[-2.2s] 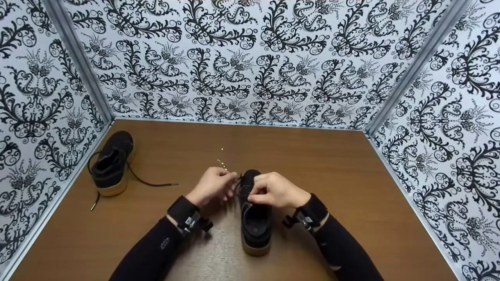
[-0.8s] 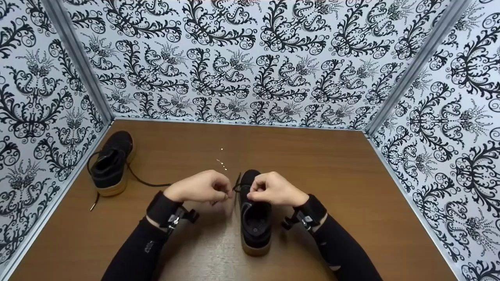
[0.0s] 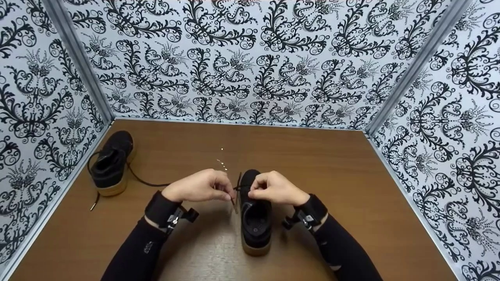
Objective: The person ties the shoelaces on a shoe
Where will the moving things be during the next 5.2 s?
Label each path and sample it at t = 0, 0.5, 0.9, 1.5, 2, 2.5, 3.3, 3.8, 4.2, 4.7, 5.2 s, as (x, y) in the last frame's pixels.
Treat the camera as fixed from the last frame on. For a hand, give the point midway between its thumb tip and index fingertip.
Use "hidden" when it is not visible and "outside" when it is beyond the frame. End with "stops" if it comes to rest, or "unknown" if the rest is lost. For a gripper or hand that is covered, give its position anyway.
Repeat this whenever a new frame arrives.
black shoelace: (243, 190) (243, 190) (243, 190) (244, 191) (245, 192) (248, 197) stops
left hand: (233, 201) (236, 196) (234, 200) (234, 198) (239, 199) (244, 208) (252, 213) (242, 207) (246, 209) stops

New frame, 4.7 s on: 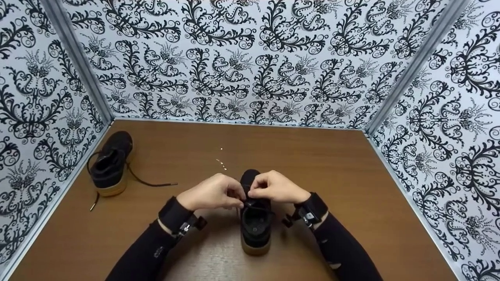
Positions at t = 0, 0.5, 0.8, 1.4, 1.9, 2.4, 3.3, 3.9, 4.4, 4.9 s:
left hand: (245, 207) (245, 205) (248, 207) (242, 203) (243, 204) (242, 196) (249, 198) (248, 199) (250, 200) (246, 202)
right hand: (252, 198) (252, 198) (253, 197) (252, 198) (252, 198) (253, 198) (255, 199) (259, 208) (260, 207) (270, 205)

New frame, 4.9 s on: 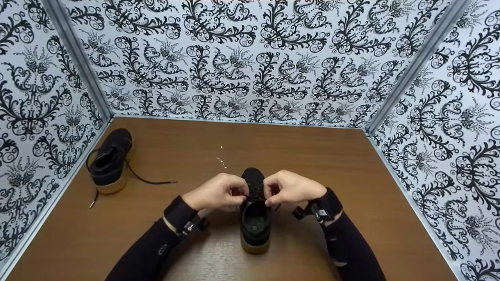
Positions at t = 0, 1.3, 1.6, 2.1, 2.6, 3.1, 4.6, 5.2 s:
left hand: (246, 200) (252, 203) (251, 204) (252, 202) (253, 200) (254, 200) (253, 195) (254, 194)
right hand: (270, 204) (273, 193) (272, 192) (274, 188) (264, 187) (261, 190) (258, 196) (257, 196)

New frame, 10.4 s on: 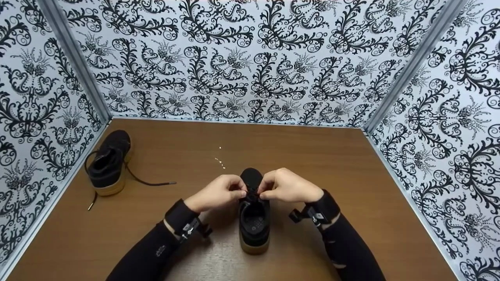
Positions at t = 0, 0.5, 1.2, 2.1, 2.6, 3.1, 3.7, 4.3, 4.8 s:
right hand: (261, 198) (261, 199) (259, 199) (256, 203) (254, 203) (266, 201) (271, 203) stops

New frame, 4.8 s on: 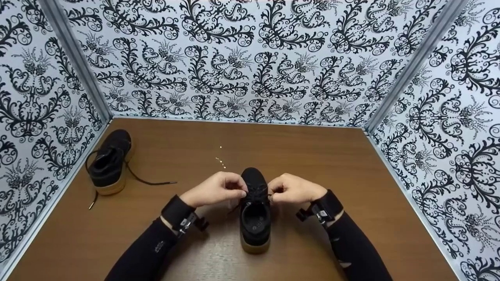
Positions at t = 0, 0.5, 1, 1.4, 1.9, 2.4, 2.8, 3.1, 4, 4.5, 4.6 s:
right hand: (275, 203) (270, 204) (272, 205) (275, 202) (273, 205) (265, 196) (269, 197) (270, 196) (273, 201) (279, 197) (279, 197)

